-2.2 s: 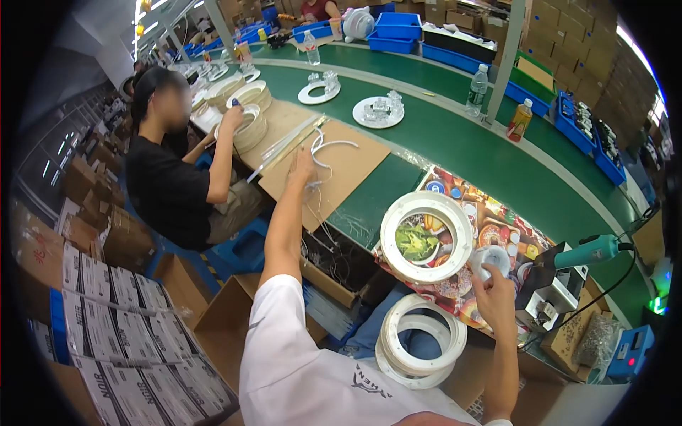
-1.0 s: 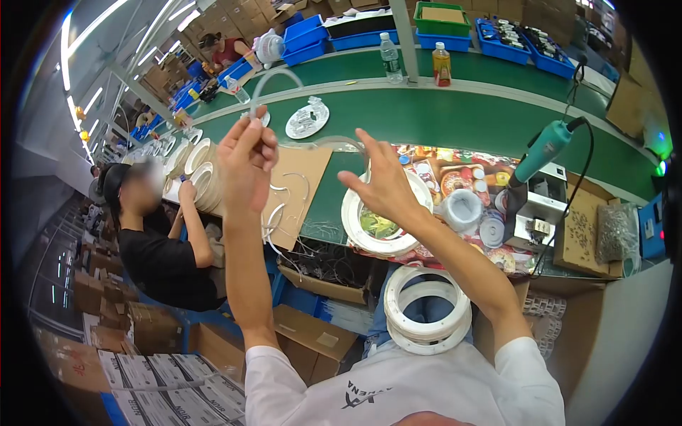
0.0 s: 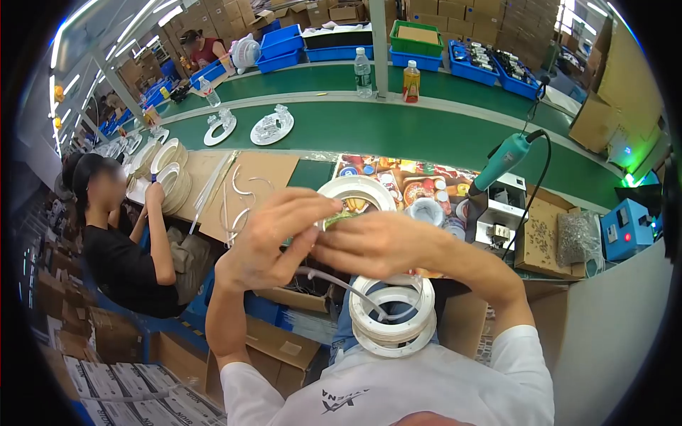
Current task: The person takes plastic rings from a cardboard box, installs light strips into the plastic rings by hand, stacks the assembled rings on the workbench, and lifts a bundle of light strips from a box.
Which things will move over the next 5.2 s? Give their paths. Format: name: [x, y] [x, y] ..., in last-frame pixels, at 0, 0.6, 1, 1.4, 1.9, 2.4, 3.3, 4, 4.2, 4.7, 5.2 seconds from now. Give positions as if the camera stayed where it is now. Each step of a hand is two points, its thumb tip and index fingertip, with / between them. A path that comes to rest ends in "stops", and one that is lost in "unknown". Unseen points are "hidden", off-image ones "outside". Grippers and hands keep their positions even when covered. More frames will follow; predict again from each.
translucent white light strip: [336, 281] [334, 157] [342, 167] [350, 175] [358, 183] [357, 184] [359, 185] [351, 184] stops
left hand: [309, 229]/[332, 201] [303, 180]/[300, 155] [310, 185]/[309, 176] [311, 191]/[310, 180] [313, 195]/[314, 186] [320, 203]/[319, 199] [322, 212]/[322, 200] [311, 221]/[325, 200] stops
right hand: [346, 254]/[327, 244] [399, 163]/[356, 181] [409, 193]/[406, 191] [401, 190]/[397, 187] [390, 191]/[387, 189] [383, 194]/[382, 193] [387, 205]/[383, 200] [383, 205]/[385, 198] [384, 203]/[385, 196] [382, 200]/[383, 197] [379, 205]/[382, 202]

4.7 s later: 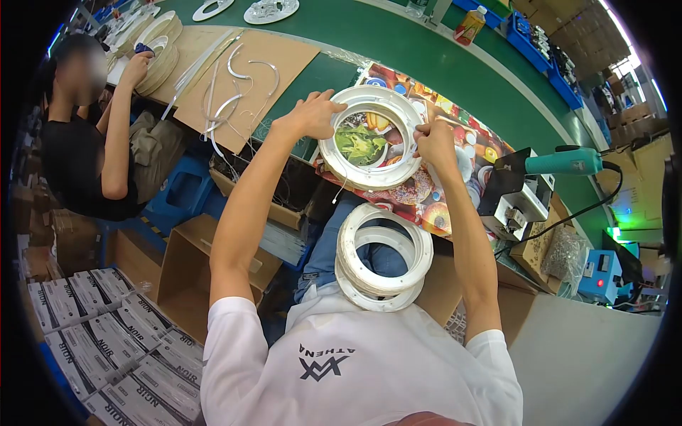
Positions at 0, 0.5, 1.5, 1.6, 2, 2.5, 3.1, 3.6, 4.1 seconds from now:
white plastic ring: [385, 247] [385, 247] [385, 247] [385, 247] [386, 253] [394, 233] [406, 230] [406, 227] [409, 224]
left hand: [325, 131]/[345, 107] [327, 132]/[346, 107] [313, 118]/[317, 98] [285, 154]/[287, 142] [377, 300]/[383, 280] [317, 244]/[362, 263] [315, 211]/[366, 236] [317, 204]/[365, 229] [325, 198]/[372, 214]
right hand: [416, 132]/[417, 128] [411, 136]/[414, 133] [419, 178]/[428, 159] [435, 223]/[444, 210] [412, 297]/[412, 277] [495, 272]/[478, 226] [486, 241]/[457, 226] [487, 231]/[448, 225] [486, 221]/[453, 220]

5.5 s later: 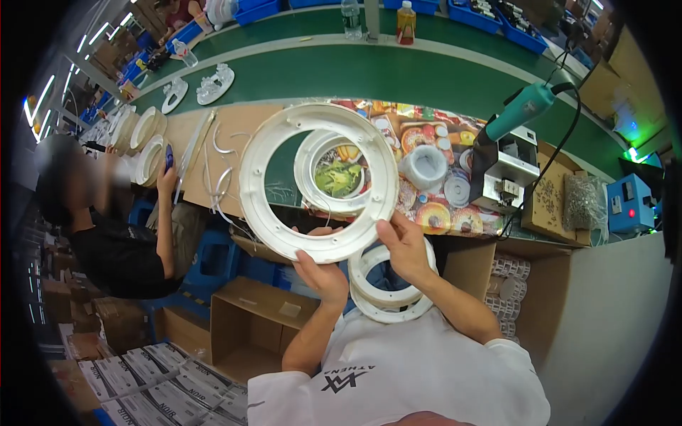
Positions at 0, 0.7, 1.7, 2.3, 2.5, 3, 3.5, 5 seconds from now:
white plastic ring: [319, 182] [343, 160] stops
translucent white light strip: hidden [218, 180] [214, 184] [203, 156] [203, 118] [241, 227] [345, 111] [353, 121]
left hand: [296, 253]/[295, 225] [296, 180]/[296, 188] [253, 160]/[244, 160] [198, 143]/[200, 143] [193, 147]/[198, 149] [265, 174]/[265, 158] [296, 110]/[293, 111] [309, 165]/[311, 142]
right hand: [381, 221]/[372, 204] [346, 110]/[350, 111] [352, 97]/[356, 102] [330, 133]/[329, 128] [297, 130]/[288, 113] [296, 80]/[304, 100] [385, 112]/[380, 120] [383, 138]/[382, 138]

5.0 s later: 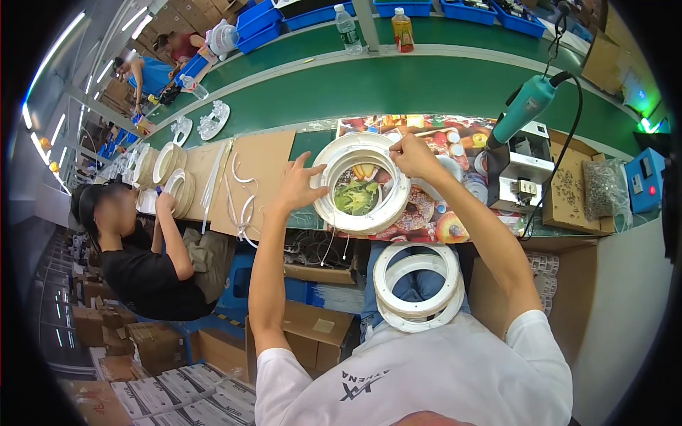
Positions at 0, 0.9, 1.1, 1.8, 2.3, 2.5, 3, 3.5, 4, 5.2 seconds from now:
white plastic ring: [417, 279] [417, 279] [417, 279] [417, 279] [417, 279] [417, 279] [417, 279] [417, 279] [413, 281] [513, 261]
left hand: [325, 189]/[324, 166] [324, 192]/[326, 170] [324, 193]/[326, 170] [323, 193]/[325, 170] [325, 193]/[326, 170] [324, 192]/[326, 170] [324, 192]/[326, 170] [275, 222]/[271, 214] [385, 284]/[377, 272] [421, 271]/[412, 239]
right hand: [393, 154]/[392, 154] [396, 152]/[390, 150] [392, 150]/[387, 148] [388, 154]/[388, 154] [384, 155]/[384, 154] [384, 155]/[383, 155] [387, 170]/[389, 162] [447, 236]/[456, 228] [448, 281]/[460, 274] [569, 272]/[563, 279]

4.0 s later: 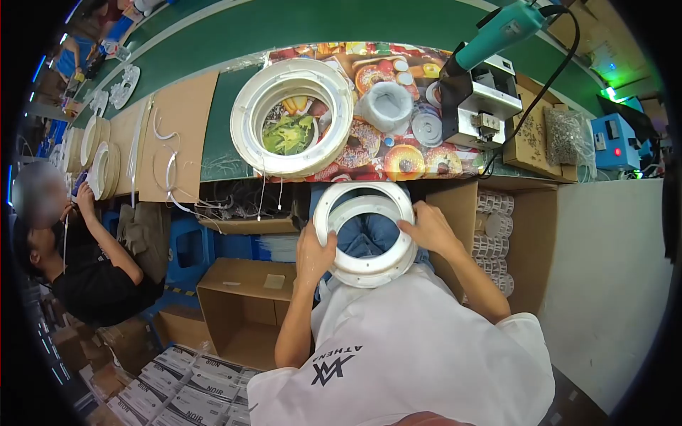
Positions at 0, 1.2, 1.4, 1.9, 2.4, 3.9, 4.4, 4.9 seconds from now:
white plastic ring: [363, 226] [494, 205] [449, 205] [395, 207] [318, 153] [286, 108] stops
translucent white light strip: [162, 132] [162, 132] [162, 132] [162, 132] [162, 132] [149, 141] [129, 127] [122, 119]
left hand: [331, 233]/[320, 219] [380, 222]/[364, 179] [376, 238]/[379, 209] [329, 252]/[324, 218] [256, 210]/[240, 179] [177, 146]/[171, 145] [113, 117]/[114, 120] [111, 115]/[117, 112]
right hand: [403, 224]/[417, 216] [564, 225]/[556, 231] [543, 228]/[536, 233] [490, 167]/[453, 184] [361, 66]/[366, 70] [304, 43]/[309, 35] [315, 63]/[313, 56] [313, 80]/[312, 73]

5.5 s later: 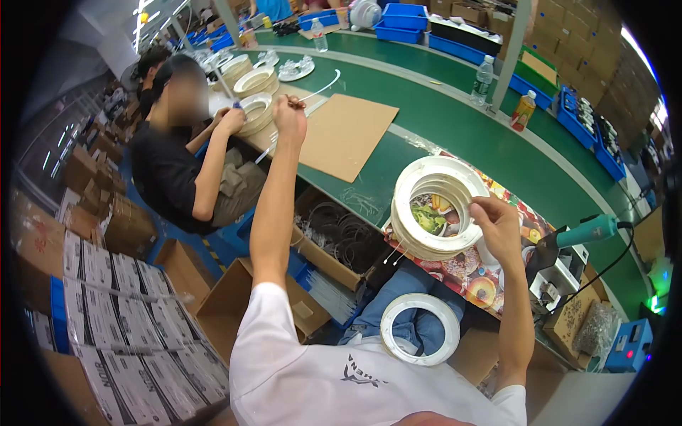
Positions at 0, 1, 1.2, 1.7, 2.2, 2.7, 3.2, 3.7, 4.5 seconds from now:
translucent white light strip: [320, 91] [438, 302] [464, 225] [497, 188] [478, 175] [473, 176] [476, 177] [476, 178] [455, 170]
left hand: [284, 95]/[287, 98] [405, 296]/[422, 272] [417, 234]/[422, 207] [420, 166]/[419, 161] [426, 169]/[425, 163] [422, 176]/[423, 166] [418, 180]/[418, 165] [417, 177]/[419, 171] [409, 196]/[415, 182]
right hand: [473, 207]/[469, 203] [443, 304]/[437, 300] [483, 266]/[478, 249] [498, 203]/[491, 200] [500, 206]/[494, 199] [490, 212]/[488, 206] [490, 215]/[486, 211] [486, 216]/[486, 210] [487, 211]/[484, 211]

